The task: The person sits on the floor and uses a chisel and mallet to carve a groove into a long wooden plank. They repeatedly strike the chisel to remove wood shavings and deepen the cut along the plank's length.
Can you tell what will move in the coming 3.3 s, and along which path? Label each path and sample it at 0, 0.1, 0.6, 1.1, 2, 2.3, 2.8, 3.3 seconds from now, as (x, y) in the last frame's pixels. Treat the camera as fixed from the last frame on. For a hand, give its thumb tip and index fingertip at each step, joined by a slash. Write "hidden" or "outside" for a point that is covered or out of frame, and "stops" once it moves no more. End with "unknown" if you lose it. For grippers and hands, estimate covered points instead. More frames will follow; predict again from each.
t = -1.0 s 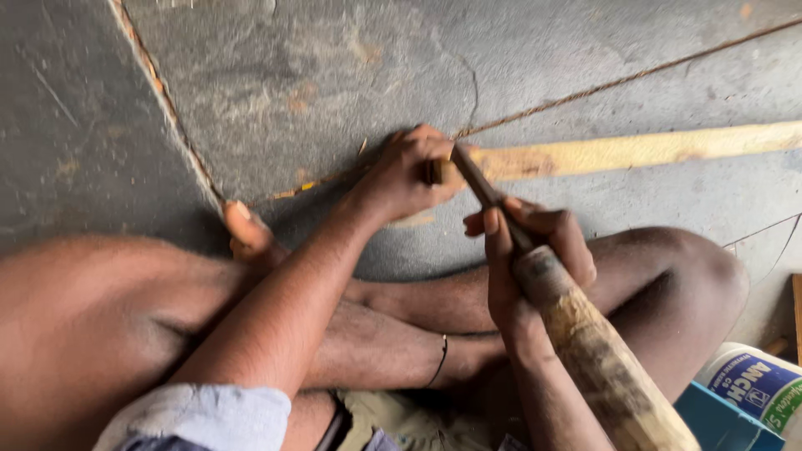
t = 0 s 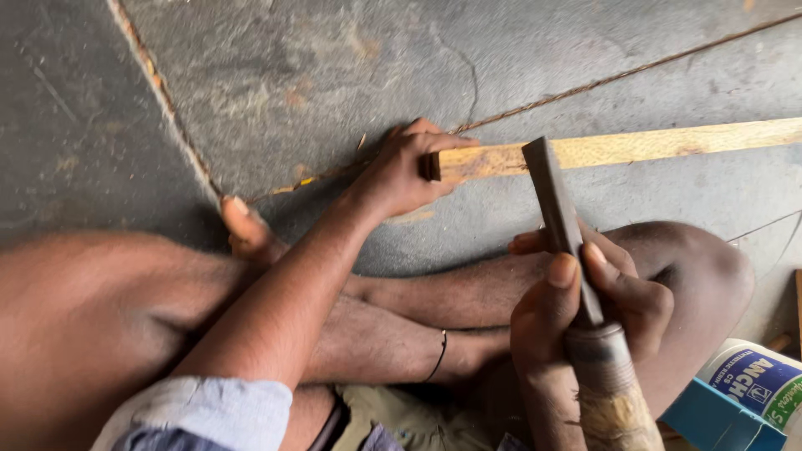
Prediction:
wooden-handled chisel: (599, 353) (539, 308) (557, 318) (555, 321) (547, 295) (547, 302) (574, 309) (581, 312)
right hand: (553, 263)/(575, 254) (511, 245)/(530, 247) (509, 241)/(524, 244) (515, 247)/(535, 251) (502, 224)/(521, 224) (502, 224)/(518, 226) (523, 220)/(538, 226) (520, 221)/(540, 218)

